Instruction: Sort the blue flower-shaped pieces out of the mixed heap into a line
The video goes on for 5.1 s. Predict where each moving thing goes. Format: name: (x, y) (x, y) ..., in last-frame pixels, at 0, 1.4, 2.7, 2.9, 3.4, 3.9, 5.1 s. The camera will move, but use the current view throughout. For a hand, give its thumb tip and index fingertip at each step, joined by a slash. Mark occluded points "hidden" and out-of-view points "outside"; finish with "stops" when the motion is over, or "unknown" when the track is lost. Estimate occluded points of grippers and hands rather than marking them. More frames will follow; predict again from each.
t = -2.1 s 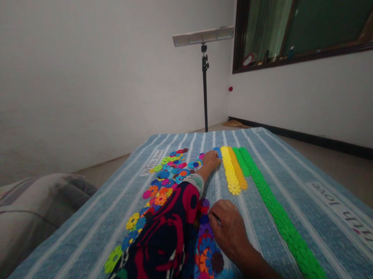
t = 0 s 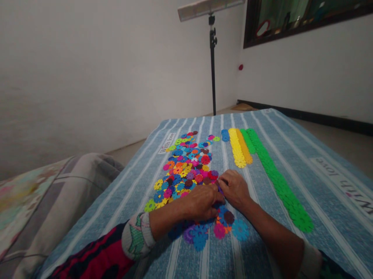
blue flower-shaped piece: (217, 206) (223, 138) (225, 138) (226, 138) (226, 138) (226, 138) hidden
blue flower-shaped piece: hidden (224, 221) (224, 221) (224, 221) (224, 221) (227, 221) (225, 139)
left hand: (216, 214)/(220, 209) (221, 138)/(222, 136) (223, 141)/(223, 139) (223, 147)/(225, 146) (219, 201)/(221, 200) (230, 231)/(225, 223) (224, 136)/(223, 138)

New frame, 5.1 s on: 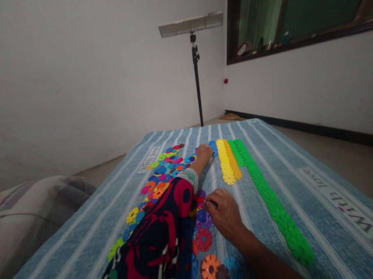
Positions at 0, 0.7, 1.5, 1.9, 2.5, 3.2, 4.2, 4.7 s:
light blue flower-shaped piece: (235, 266) (235, 266) (236, 273) (228, 273) (211, 161) (214, 154) stops
left hand: (214, 150)/(213, 151) (207, 181)/(207, 186) outside/(237, 273) outside/(224, 277) (207, 159)/(210, 158) (210, 155)/(211, 151) (212, 157)/(209, 152) (193, 173)/(193, 175)

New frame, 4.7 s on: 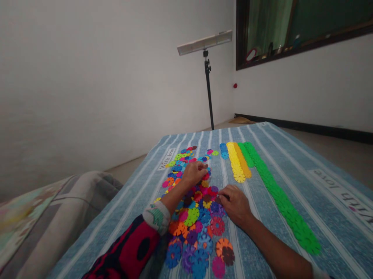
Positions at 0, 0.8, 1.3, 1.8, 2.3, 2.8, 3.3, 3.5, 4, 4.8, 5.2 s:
blue flower-shaped piece: (205, 243) (205, 243) (205, 243) (211, 250) (209, 250) (207, 246) (207, 238) (207, 195) (225, 156) stops
left hand: (206, 170)/(206, 171) (196, 216)/(194, 222) (206, 236)/(206, 238) (209, 251)/(208, 243) (206, 248)/(208, 244) (204, 241)/(204, 243) (206, 239)/(202, 238) (207, 193)/(203, 194) (222, 156)/(223, 156) (212, 176)/(212, 179) (203, 274)/(203, 262)

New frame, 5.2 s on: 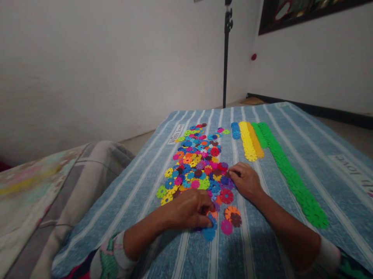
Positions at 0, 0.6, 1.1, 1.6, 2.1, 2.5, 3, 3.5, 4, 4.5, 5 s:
blue flower-shaped piece: (210, 224) (212, 223) (217, 191) (216, 180) (218, 165) (219, 157) (228, 138) (235, 134) stops
blue flower-shaped piece: (209, 233) (212, 226) (219, 193) (216, 182) (221, 168) stops
left hand: (210, 228)/(209, 220) (210, 227)/(209, 223) (217, 195)/(211, 195) (218, 182)/(211, 178) (219, 167)/(220, 161) (221, 160)/(220, 154) (226, 139)/(228, 137) (231, 135)/(234, 130) (232, 137)/(230, 132) (228, 142)/(229, 141) (218, 164)/(219, 164)
right hand: (231, 171)/(228, 175) (231, 171)/(228, 175) (230, 171)/(228, 174) (230, 170)/(227, 175) (229, 170)/(226, 174) (229, 170)/(227, 174) (228, 170)/(226, 175) (227, 171)/(226, 175) (227, 170)/(226, 175) (231, 170)/(225, 170) (234, 168)/(226, 167)

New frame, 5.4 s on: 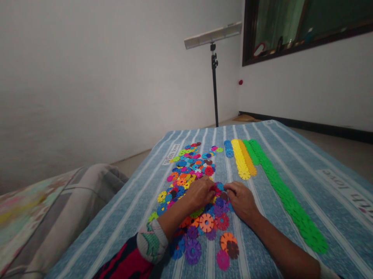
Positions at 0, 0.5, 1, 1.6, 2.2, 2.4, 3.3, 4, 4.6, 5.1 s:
blue flower-shaped piece: hidden hidden hidden hidden (201, 160) (199, 160) (230, 153) stops
left hand: (214, 193)/(215, 194) (193, 166)/(194, 167) (195, 166)/(197, 166) (186, 165)/(187, 164) (201, 165)/(199, 164) (199, 163)/(198, 163) (227, 152)/(228, 152) (229, 158)/(226, 153) (226, 158)/(225, 154) (198, 160)/(199, 159)

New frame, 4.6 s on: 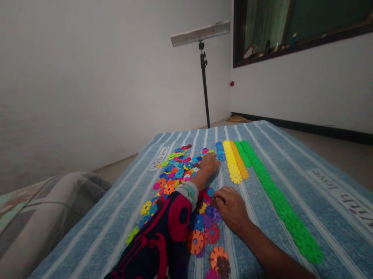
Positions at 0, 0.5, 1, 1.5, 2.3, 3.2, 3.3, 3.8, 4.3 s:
blue flower-shaped piece: hidden hidden (190, 166) (190, 165) (221, 158) stops
left hand: (217, 162)/(216, 157) (189, 165)/(189, 164) (190, 167)/(189, 167) (189, 163)/(188, 167) (216, 160)/(218, 156) (219, 162)/(218, 156) (216, 162)/(215, 156) (191, 165)/(192, 166) (186, 170)/(188, 169)

